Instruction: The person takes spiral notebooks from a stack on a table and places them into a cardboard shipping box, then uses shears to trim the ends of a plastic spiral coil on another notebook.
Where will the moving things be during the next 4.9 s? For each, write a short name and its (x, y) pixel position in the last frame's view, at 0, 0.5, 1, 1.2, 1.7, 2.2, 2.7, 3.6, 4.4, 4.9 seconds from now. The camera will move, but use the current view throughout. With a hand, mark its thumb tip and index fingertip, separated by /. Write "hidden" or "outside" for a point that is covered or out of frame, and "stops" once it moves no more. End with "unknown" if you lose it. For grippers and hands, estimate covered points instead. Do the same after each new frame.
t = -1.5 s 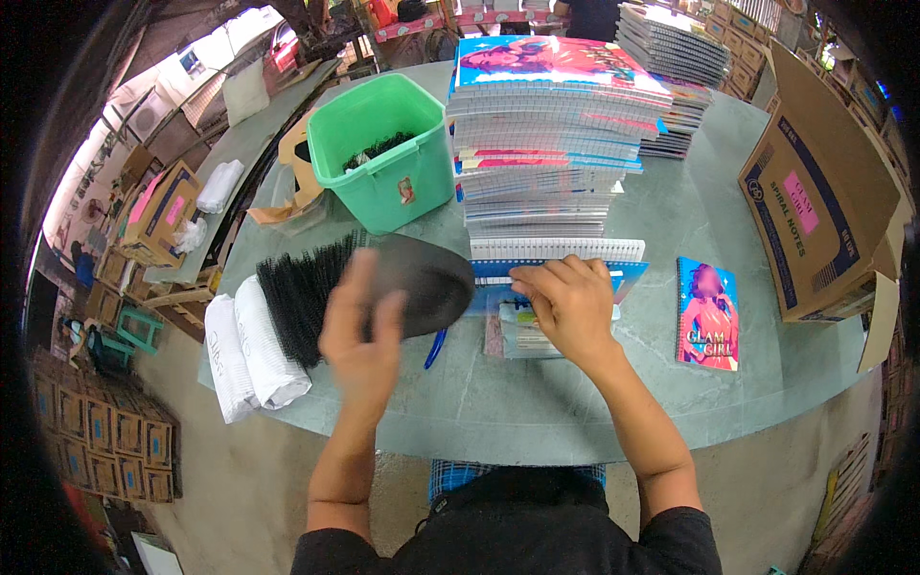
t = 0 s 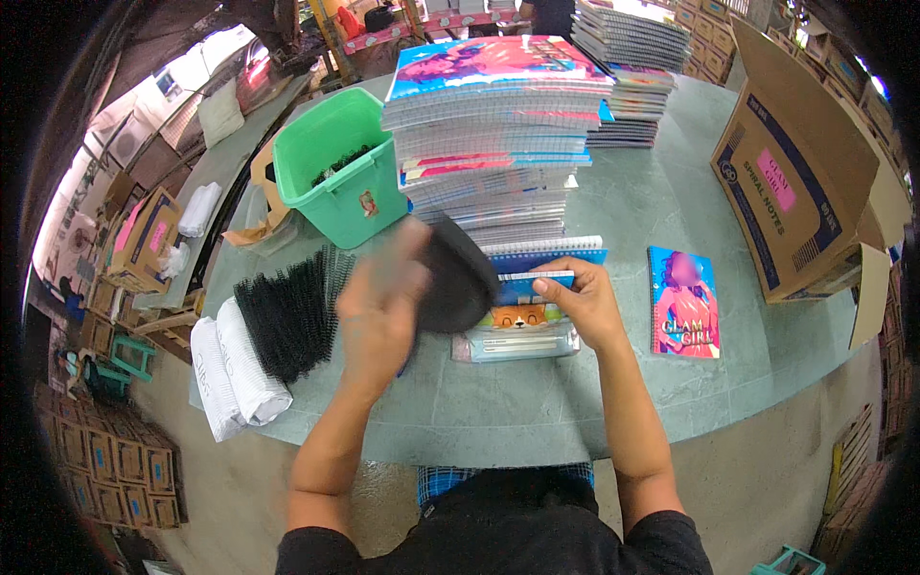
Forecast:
black rubber pad: (448, 276) (486, 267) (532, 395) (514, 399) stops
blue-handled cutting pliers: (407, 361) (407, 361) (407, 361) (407, 361) (407, 361) (394, 346) (383, 326) (386, 318) (295, 205) (399, 350)
blue and pink Glam Girl notebook: (517, 287) (542, 282) (467, 305) (460, 298) (469, 295) (497, 295) (483, 296) (496, 298) (489, 311) (689, 332)
black spiral coil: hidden hidden (452, 296) (474, 286) (469, 274) (475, 281) (483, 277) (503, 279) (483, 308) (654, 327)
left hand: (423, 272)/(419, 231) (486, 278)/(487, 241) (522, 381)/(529, 356) (530, 340)/(534, 311) (572, 297)/(572, 283) (398, 367)/(390, 341) (399, 341)/(409, 323) (401, 338)/(416, 343) (315, 196)/(320, 185) (359, 337)/(340, 315)
right hand: (534, 283)/(533, 279) (571, 257)/(531, 277) (546, 285)/(530, 286) (538, 298)/(536, 284) (559, 302)/(551, 287) (425, 313)/(413, 286) (420, 292)/(391, 284) (416, 293)/(418, 277) (527, 323)/(504, 306) (717, 323)/(722, 310)

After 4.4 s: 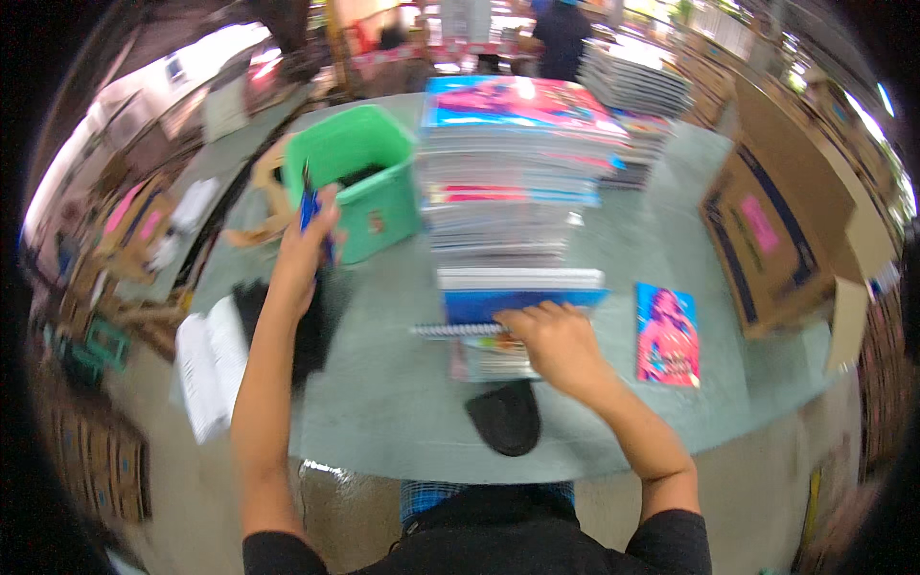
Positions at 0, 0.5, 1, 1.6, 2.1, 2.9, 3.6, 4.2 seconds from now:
blue-handled cutting pliers: (312, 213) (394, 368) stops
blue and pink Glam Girl notebook: (489, 332) (668, 361) (656, 336) (666, 329) stops
blue and pink Glam Girl notebook: (520, 293) (520, 293) (520, 293) (520, 293) (515, 309) (481, 312) (485, 313) (498, 311)
black spiral coil: (482, 329) (634, 356) (621, 328) (635, 325) stops
black spiral coil: hidden hidden hidden hidden (340, 311) (379, 351) (419, 356) (375, 303)
left hand: (332, 206)/(335, 196) (352, 351)/(335, 328) (327, 344)/(309, 325) (331, 335)/(320, 331) (295, 316)/(288, 301) (428, 360)/(417, 355) (441, 332)/(428, 318) (375, 317)/(368, 303)
right hand: (526, 344)/(506, 327) (696, 352)/(701, 340) (696, 319)/(698, 313) (648, 324)/(659, 307) (471, 292)/(470, 278) (438, 309)/(440, 286) (500, 300)/(521, 253) (419, 315)/(439, 292)

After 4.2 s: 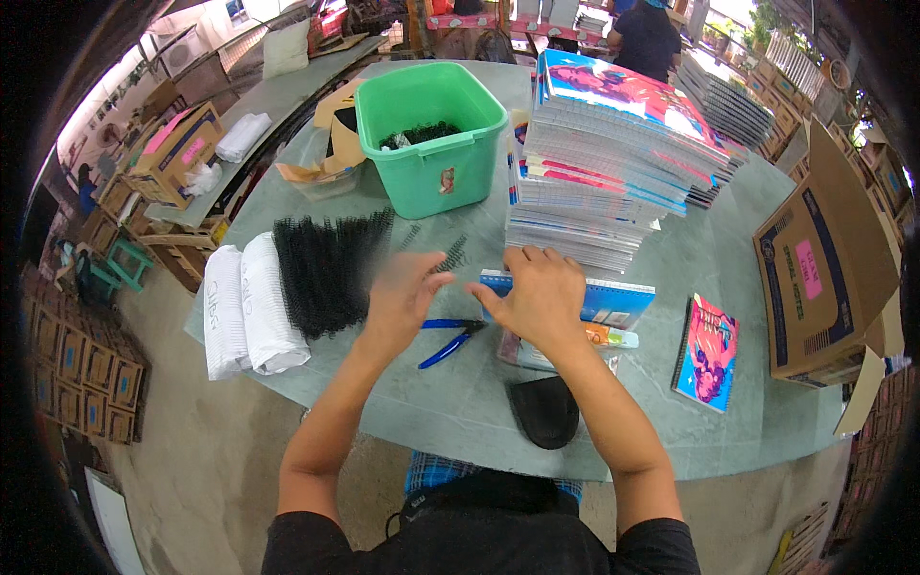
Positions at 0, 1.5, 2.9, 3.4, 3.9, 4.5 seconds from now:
black rubber pad: (545, 411) (516, 379) (511, 284) (543, 270) (594, 272) (594, 343)
blue and pink Glam Girl notebook: (572, 299) (562, 293) (564, 306) (569, 307) (586, 309) (539, 289)
black spiral coil: (443, 264) (455, 245) (542, 283) hidden hidden (545, 269)
left hand: (442, 279)/(438, 263) (501, 368)/(503, 335) (508, 301)/(521, 265) (541, 302)/(555, 276) (562, 261)/(565, 220) (575, 334)/(604, 315)
right hand: (488, 286)/(514, 266) (567, 286)/(575, 273) (617, 323)/(615, 309) (614, 322)/(612, 300) (663, 303)/(612, 303) (651, 299)/(617, 296)

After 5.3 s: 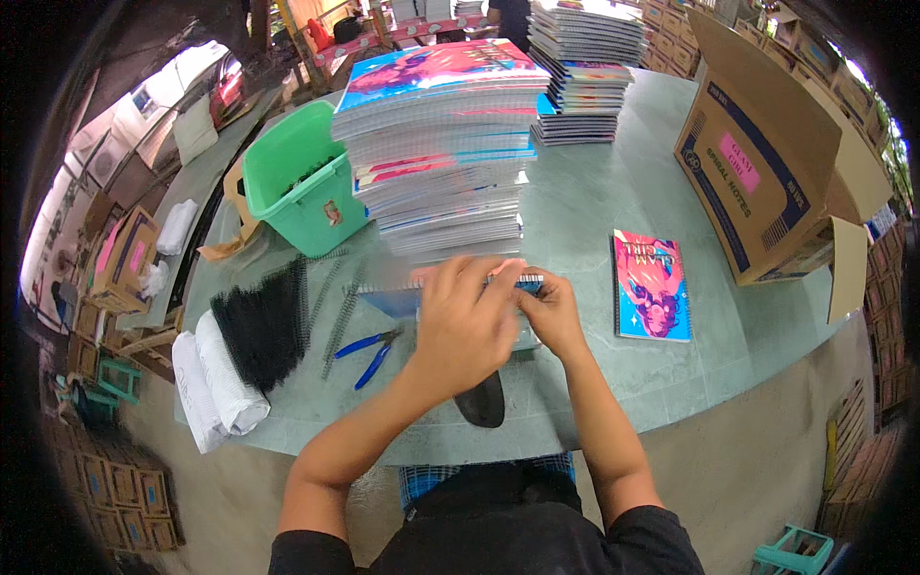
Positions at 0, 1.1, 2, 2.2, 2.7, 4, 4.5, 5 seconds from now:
blue-handled cutting pliers: (372, 352) (360, 359) (337, 337) (287, 300) (253, 197) (393, 338) (393, 342) (378, 357)
blue and pink Glam Girl notebook: (438, 295) (436, 286) (435, 295) (436, 294) (520, 263) (658, 284) (600, 274) (600, 274)
batch of unbound Glam Girl notebooks: (438, 73) (438, 73) (438, 73) (438, 73) (438, 73) (438, 73) (436, 71) (364, 124)
black spiral coil: (438, 283) (419, 265) (433, 277) (429, 279) (531, 236) (622, 285) hidden hidden
left hand: (511, 298)/(515, 268) (362, 376)/(357, 347) (363, 325)/(381, 329) (331, 299)/(339, 305) (264, 178)/(275, 187) (406, 351)/(384, 333) (409, 352)/(389, 334) (329, 288)/(280, 260)
right hand: (507, 293)/(499, 280) (386, 277)/(375, 261) (380, 284)/(376, 270) (375, 296)/(367, 283) (581, 247)/(561, 230) (624, 275)/(632, 257) (366, 137)/(340, 118) (325, 236)/(283, 209)

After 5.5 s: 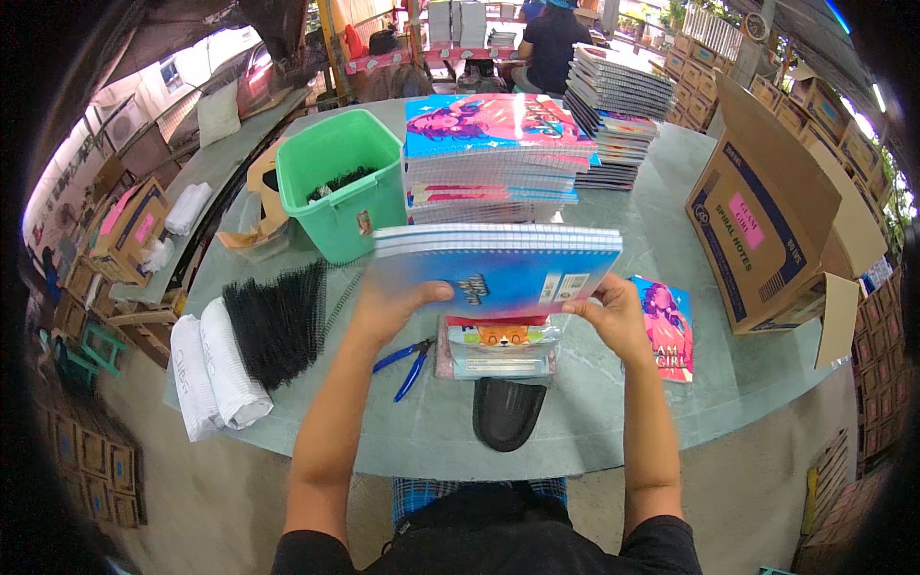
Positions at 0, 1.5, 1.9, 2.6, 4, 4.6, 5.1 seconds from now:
black rubber pad: (507, 413) (507, 413) (507, 413) (507, 413) (416, 347) (407, 286) (433, 281)
blue and pink Glam Girl notebook: (496, 280) (498, 313) (499, 314) (502, 310) (467, 314) (491, 309) (502, 311)
batch of unbound Glam Girl notebooks: (496, 259) (514, 281) stops
black spiral coil: hidden (400, 323) (416, 311) (389, 304) (395, 303) (468, 297) (490, 304)
left hand: (451, 291)/(432, 253) (410, 327)/(406, 310) (415, 316)/(413, 315) (427, 339)/(417, 324) (406, 342)/(410, 311) (429, 317)/(429, 285) (415, 280)/(403, 241)
right hand: (563, 310)/(565, 283) (447, 311)/(445, 293) (442, 315)/(434, 300) (431, 303)/(430, 290) (501, 312)/(500, 302) (529, 307)/(526, 299) (556, 293)/(527, 304)

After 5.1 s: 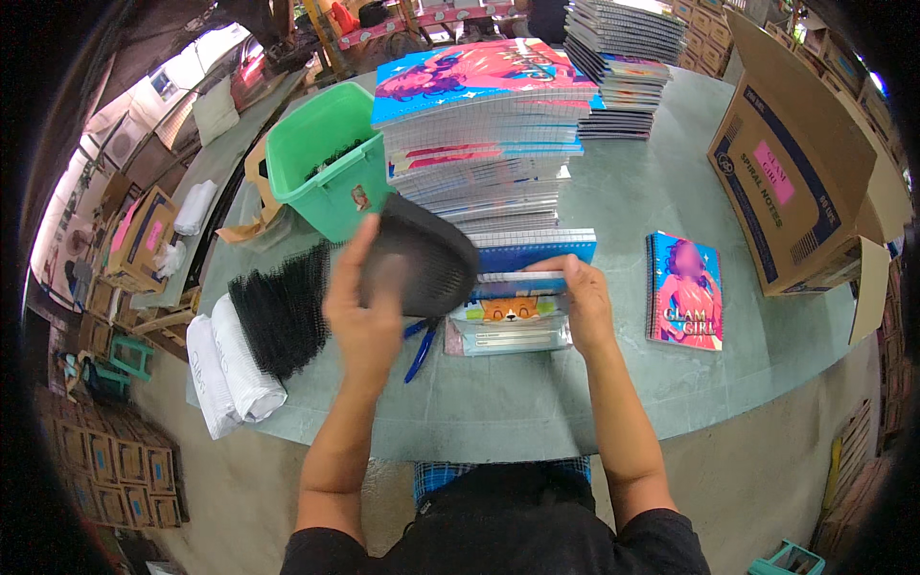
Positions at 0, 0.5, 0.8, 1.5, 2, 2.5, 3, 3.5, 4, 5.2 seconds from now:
black rubber pad: (420, 260) (466, 273) (512, 316) (517, 394) stops
blue-handled cutting pliers: (421, 345) (421, 345) (421, 345) (421, 345) (421, 345) (421, 345) (375, 323) (382, 335) (347, 277) (386, 347)
blue and pink Glam Girl notebook: (506, 285) (529, 279) (467, 281) (460, 292) (469, 291) (489, 289) (473, 287) (480, 290) (485, 292) (696, 308)
black spiral coil: (492, 277) (441, 269) (445, 266) (460, 276) (471, 273) (487, 272) (465, 262) (482, 266) (471, 280) (662, 302)
left hand: (399, 261)/(382, 220) (464, 286)/(459, 244) (506, 312)/(514, 277) (561, 302)/(560, 270) (563, 295)/(569, 276) (508, 342)/(504, 314) (394, 342)/(401, 325) (398, 326)/(415, 332) (378, 280)/(379, 275) (346, 334)/(338, 320)
right hand: (565, 261)/(535, 275) (581, 250)/(534, 268) (583, 251)/(535, 268) (550, 287)/(550, 250) (558, 291)/(558, 280) (555, 287)/(555, 266) (408, 276)/(383, 260) (412, 281)/(410, 265) (401, 308)/(392, 296) (725, 297)/(735, 298)

